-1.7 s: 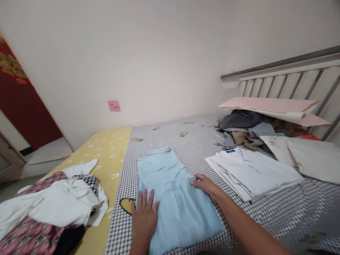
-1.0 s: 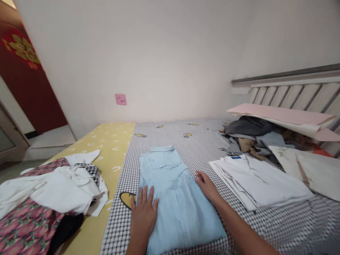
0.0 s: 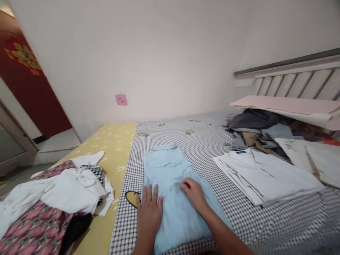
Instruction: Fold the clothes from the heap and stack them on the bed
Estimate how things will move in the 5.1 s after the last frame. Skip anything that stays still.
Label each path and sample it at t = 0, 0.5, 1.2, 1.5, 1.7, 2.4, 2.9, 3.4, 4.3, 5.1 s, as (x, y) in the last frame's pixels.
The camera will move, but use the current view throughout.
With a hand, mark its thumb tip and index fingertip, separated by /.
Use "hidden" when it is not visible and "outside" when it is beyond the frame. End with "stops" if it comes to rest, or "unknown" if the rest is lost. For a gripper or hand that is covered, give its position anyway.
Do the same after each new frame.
light blue collared shirt: (174, 193) (173, 191) (173, 192) (176, 195) (176, 195) (175, 193) (177, 194) (177, 194) (173, 226) (171, 221)
left hand: (158, 198)/(157, 186) (157, 197)/(156, 186) (152, 231)/(159, 212) outside outside/(126, 250) (142, 254)/(148, 220) (138, 251)/(151, 215) (140, 216)/(156, 207) outside/(131, 240) (146, 240)/(148, 210)
right hand: (181, 185)/(180, 186) (186, 190)/(178, 184) (191, 208)/(182, 192) (236, 252)/(229, 229) (244, 245)/(239, 225) (221, 227)/(212, 203) (219, 211)/(207, 198) (211, 202)/(202, 196) (237, 228)/(217, 210) (198, 237)/(196, 249)

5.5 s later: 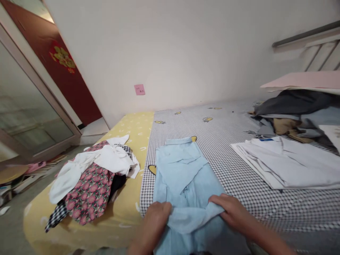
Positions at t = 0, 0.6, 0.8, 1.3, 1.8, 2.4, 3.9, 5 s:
light blue collared shirt: (186, 195) (187, 193) (187, 193) (185, 188) (186, 187) (188, 188) (182, 155) (181, 155)
left hand: (161, 214)/(167, 216) (169, 199)/(168, 185) (167, 201)/(166, 199) (160, 195)/(165, 191) (142, 186)/(151, 174) (189, 193)/(192, 182) (159, 143)/(164, 153) (161, 150)/(159, 151)
right hand: (214, 207)/(211, 210) (199, 185)/(197, 181) (208, 196)/(202, 198) (204, 188)/(198, 183) (240, 163)/(234, 156) (244, 194)/(225, 182) (200, 137)/(193, 146) (180, 149)/(180, 145)

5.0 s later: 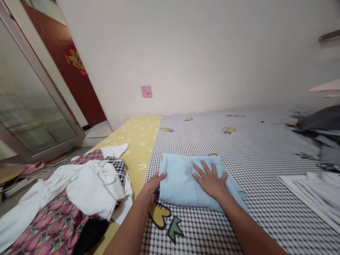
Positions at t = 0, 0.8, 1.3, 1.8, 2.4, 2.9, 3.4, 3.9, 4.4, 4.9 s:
light blue collared shirt: (195, 182) (196, 183) (188, 174) (207, 220) (209, 224) outside outside outside outside outside
left hand: (166, 172)/(164, 171) (164, 192)/(158, 178) (141, 200)/(144, 191) (129, 224)/(139, 209) (176, 245)/(150, 209) outside/(129, 239) (168, 252)/(165, 240) (170, 243)/(159, 216) (176, 247)/(170, 220) (168, 217)/(172, 209)
right hand: (194, 173)/(194, 165) (192, 203)/(177, 184) (185, 162)/(184, 161) (226, 236)/(215, 212) (257, 237)/(256, 219) outside (278, 242)/(269, 224) (271, 246)/(268, 229) (279, 239)/(267, 217) (272, 241)/(263, 236)

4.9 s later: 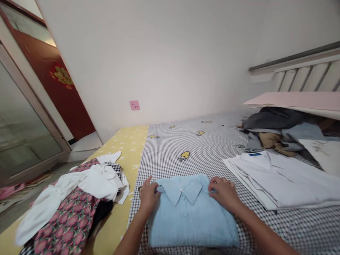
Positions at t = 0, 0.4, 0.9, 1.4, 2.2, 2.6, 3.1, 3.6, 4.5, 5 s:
left hand: (156, 194)/(158, 189) (153, 183)/(152, 181) (174, 203)/(173, 191) (160, 211)/(165, 207) (156, 218)/(158, 221) (142, 215)/(147, 214) (150, 224)/(150, 222) (154, 217)/(160, 220) (165, 211)/(161, 203) (160, 207)/(146, 195)
right hand: (212, 193)/(209, 192) (204, 173)/(203, 174) (199, 174)/(192, 166) (186, 194)/(185, 183) (187, 195)/(186, 184) (187, 195)/(186, 184) (187, 195)/(187, 184) (188, 195)/(187, 184) (187, 195)/(187, 184) (185, 193)/(185, 183)

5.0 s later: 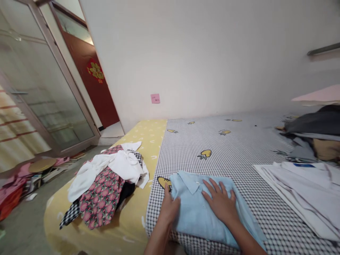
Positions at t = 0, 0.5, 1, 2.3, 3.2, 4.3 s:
left hand: (179, 199)/(165, 185) (183, 193)/(171, 178) (177, 188)/(170, 179) (193, 194)/(191, 181) (196, 193)/(193, 181) (193, 193)/(191, 181)

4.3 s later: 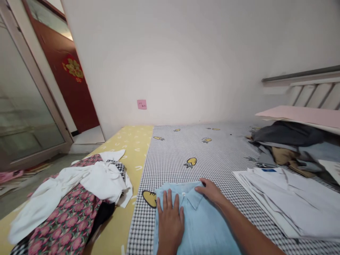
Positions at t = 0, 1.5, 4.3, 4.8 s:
light blue collared shirt: (192, 220) (196, 222) (200, 226) (198, 222)
left hand: (180, 207)/(178, 194) (135, 230)/(140, 223) unknown

